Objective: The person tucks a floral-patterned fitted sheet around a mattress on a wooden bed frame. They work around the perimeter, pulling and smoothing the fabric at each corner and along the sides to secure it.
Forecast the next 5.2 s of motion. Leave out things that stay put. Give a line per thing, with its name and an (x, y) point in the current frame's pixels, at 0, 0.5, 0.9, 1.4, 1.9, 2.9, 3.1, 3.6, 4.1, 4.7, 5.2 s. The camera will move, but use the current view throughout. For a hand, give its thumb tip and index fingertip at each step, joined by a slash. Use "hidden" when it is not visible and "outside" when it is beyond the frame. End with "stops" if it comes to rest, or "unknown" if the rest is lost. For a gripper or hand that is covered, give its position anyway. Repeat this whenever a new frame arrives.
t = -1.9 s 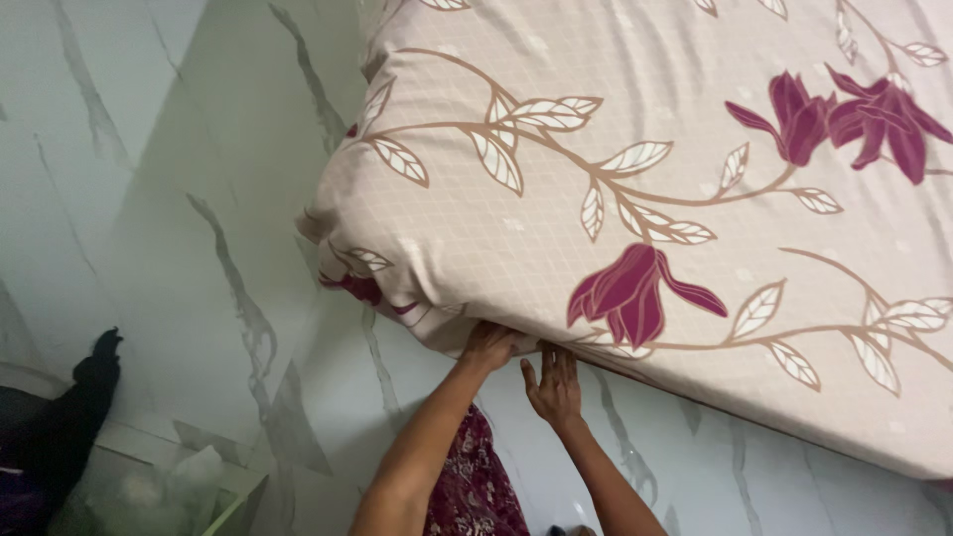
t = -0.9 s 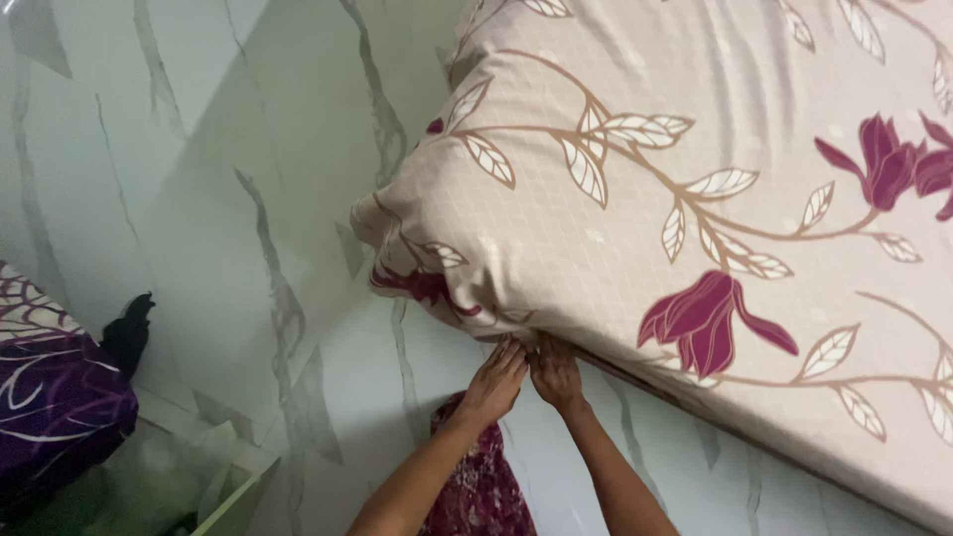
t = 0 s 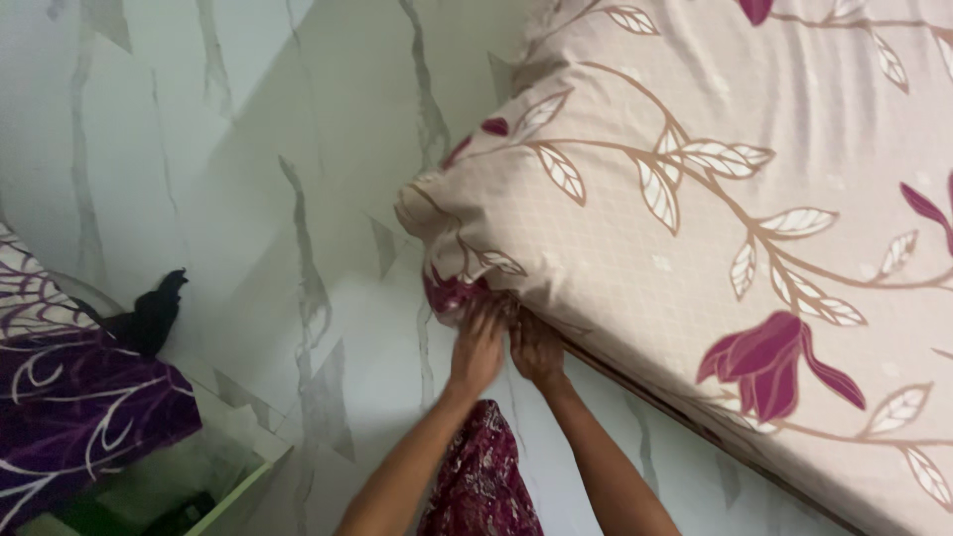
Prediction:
pink floral bed sheet: (722, 216) (696, 206) (693, 198) (748, 163) (778, 130) (762, 137) (822, 116) outside outside (839, 51) (851, 100)
left hand: (496, 334)/(503, 309) (500, 318)/(497, 297) (472, 324)/(472, 322) (476, 263)/(504, 260) (468, 254)/(493, 246) (476, 270)/(500, 264) (491, 267)/(487, 267) (655, 285)/(641, 207) (466, 125)/(430, 141) (488, 145)/(476, 166) (532, 145)/(525, 177)
right hand: (516, 322)/(523, 302) (511, 332)/(510, 308) (483, 290)/(491, 269) (519, 343)/(509, 307) (523, 348)/(505, 329) (536, 330)/(526, 301) (542, 397)/(538, 384) (713, 290)/(773, 268) (831, 232)/(924, 244) (464, 139)/(514, 122) (489, 171)/(488, 181)

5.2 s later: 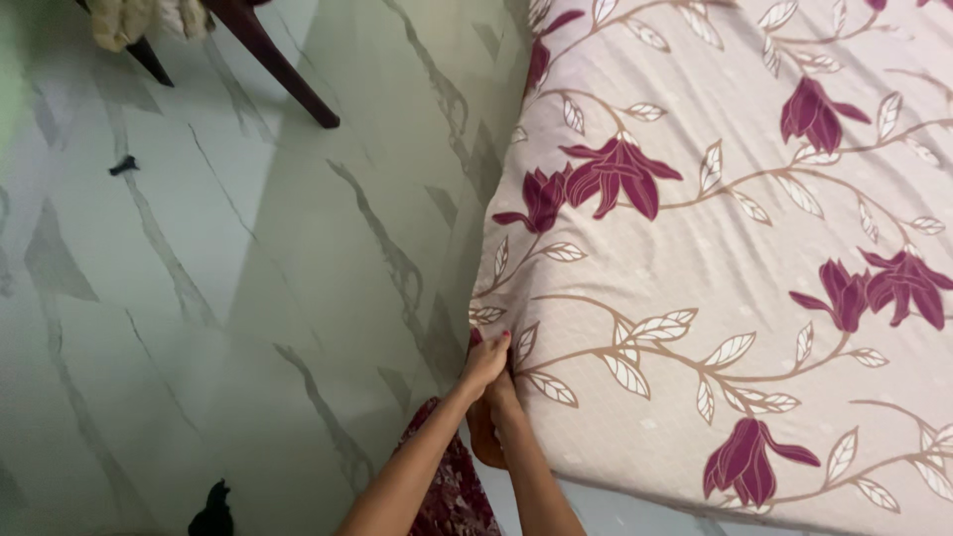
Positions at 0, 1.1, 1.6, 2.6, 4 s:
pink floral bed sheet: (722, 253) (720, 270) (735, 269) (701, 296) (682, 254)
left hand: (506, 337)/(507, 353) (502, 339)/(509, 329) (513, 335)/(519, 328) (507, 362)/(517, 357) (518, 278)/(524, 278)
right hand: (479, 366)/(478, 363) (484, 353)/(511, 332) (475, 369)/(508, 348) (464, 369)/(496, 362) (485, 294)/(526, 279)

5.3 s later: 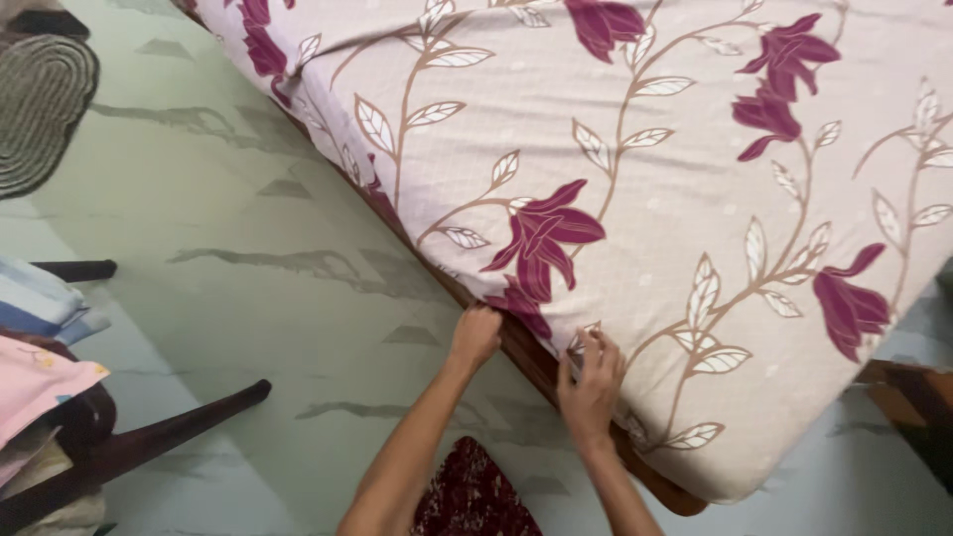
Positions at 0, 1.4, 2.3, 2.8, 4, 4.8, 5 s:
pink floral bed sheet: (625, 186) (639, 126) (517, 64) (512, 73) (546, 108) (525, 111) (522, 121)
left hand: (493, 333)/(495, 324) (462, 305)/(452, 278) (305, 135)/(317, 160) (281, 139)/(285, 153) (484, 314)/(491, 309) (467, 310)/(483, 297) (458, 317)/(475, 282)
right hand: (562, 355)/(579, 333) (566, 408)/(575, 408) (410, 223)/(446, 199) (471, 275)/(475, 265) (528, 362)/(534, 364) (473, 307)/(487, 305) (469, 309)/(491, 305)

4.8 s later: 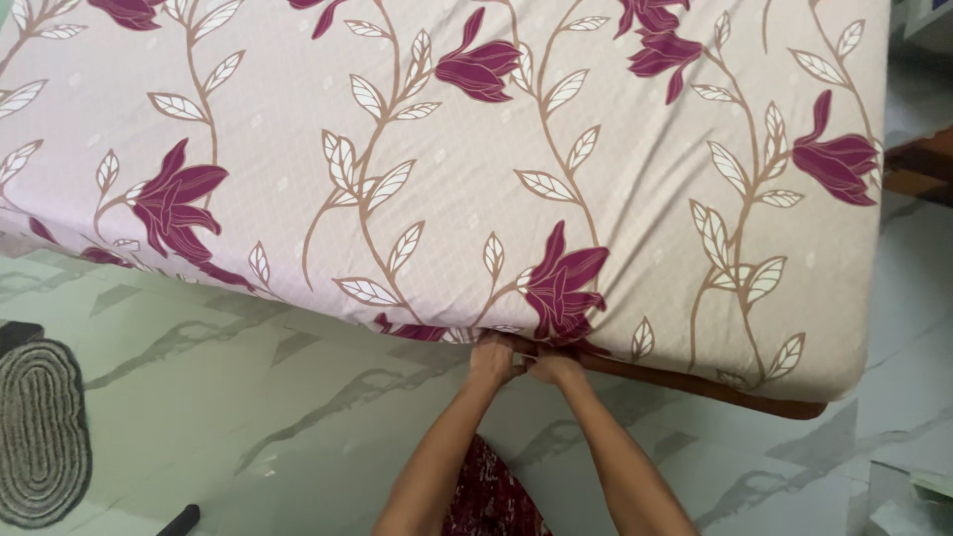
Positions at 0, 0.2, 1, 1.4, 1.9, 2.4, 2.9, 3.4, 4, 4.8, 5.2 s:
pink floral bed sheet: (462, 171) (463, 179) (491, 170) (508, 184) (511, 182) (501, 185) (484, 180) (460, 169) (428, 154) (410, 119) (389, 117)
left hand: (527, 370)/(532, 348) (521, 375)/(513, 334) (546, 408)/(543, 370) (595, 417)/(601, 384) (606, 398)/(605, 362) (602, 396)/(601, 366) (458, 406)/(450, 375) (422, 336)/(411, 306) (402, 323)/(404, 298) (335, 298)/(326, 272) (323, 303)/(320, 285)
right hand: (527, 358)/(535, 346) (526, 364)/(540, 346) (724, 383)/(759, 394) (750, 386)/(749, 395) (794, 382)/(804, 399) (764, 384)/(794, 392) (480, 385)/(477, 343) (452, 349)/(460, 303) (412, 346)/(400, 307) (346, 327)/(340, 295) (328, 341)/(317, 296)

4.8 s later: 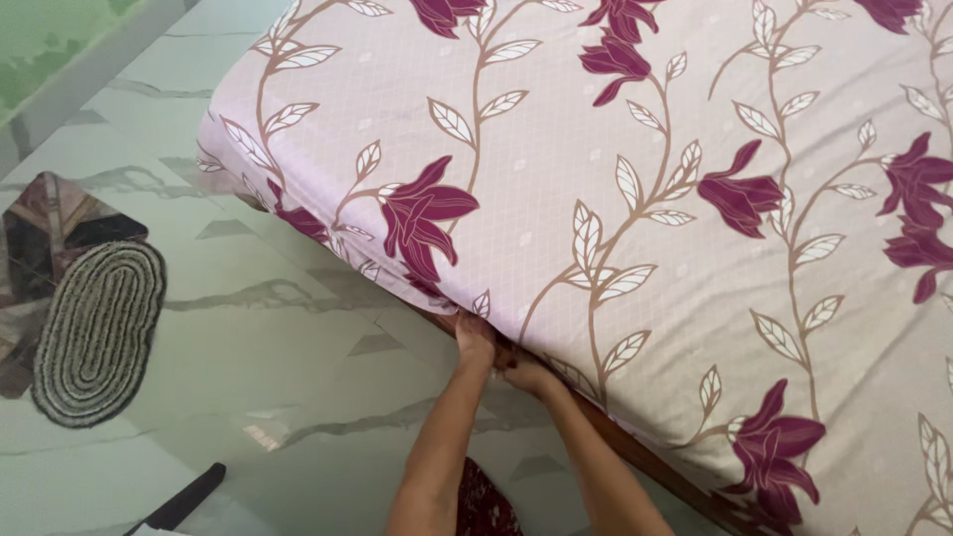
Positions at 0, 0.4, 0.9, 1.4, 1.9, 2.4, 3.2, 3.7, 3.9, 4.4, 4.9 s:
pink floral bed sheet: (640, 208) (642, 209) (586, 171) (583, 173) (565, 117) (521, 103) (480, 86) (445, 76) (445, 74) (443, 88) (488, 125)
left hand: (487, 342)/(485, 312) (486, 348)/(486, 328) (417, 317)/(412, 279) (434, 290)/(422, 270) (416, 309)/(419, 291) (335, 258)/(333, 219) (244, 194)/(169, 182) (224, 154)/(222, 150) (225, 127)/(226, 128) (231, 170)/(238, 151) (257, 182)/(259, 165)
right hand: (493, 378)/(491, 340) (488, 394)/(499, 348) (427, 333)/(427, 292) (420, 338)/(443, 290) (420, 332)/(441, 289) (428, 332)/(455, 293) (326, 258)/(351, 224) (247, 218)/(261, 172) (240, 203)/(266, 166) (256, 197)/(268, 171) (299, 281)/(333, 248)

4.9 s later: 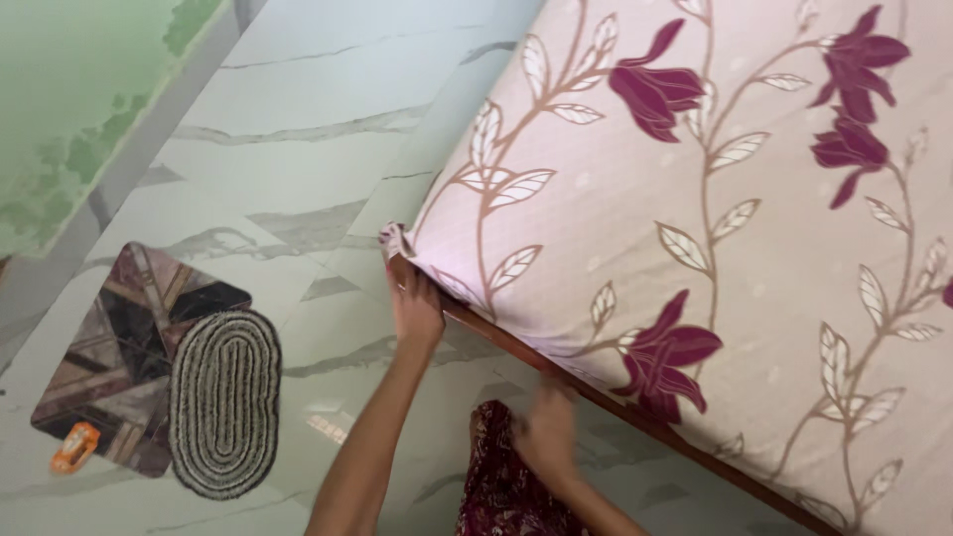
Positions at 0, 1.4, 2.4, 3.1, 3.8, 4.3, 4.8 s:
pink floral bed sheet: (715, 238) (919, 232) outside stops
left hand: (436, 299)/(431, 277) (643, 389)/(648, 356) (370, 47)/outside outside outside outside outside
right hand: (518, 421)/(544, 379) (748, 415)/(791, 387) (462, 109)/(530, 56) outside outside outside outside

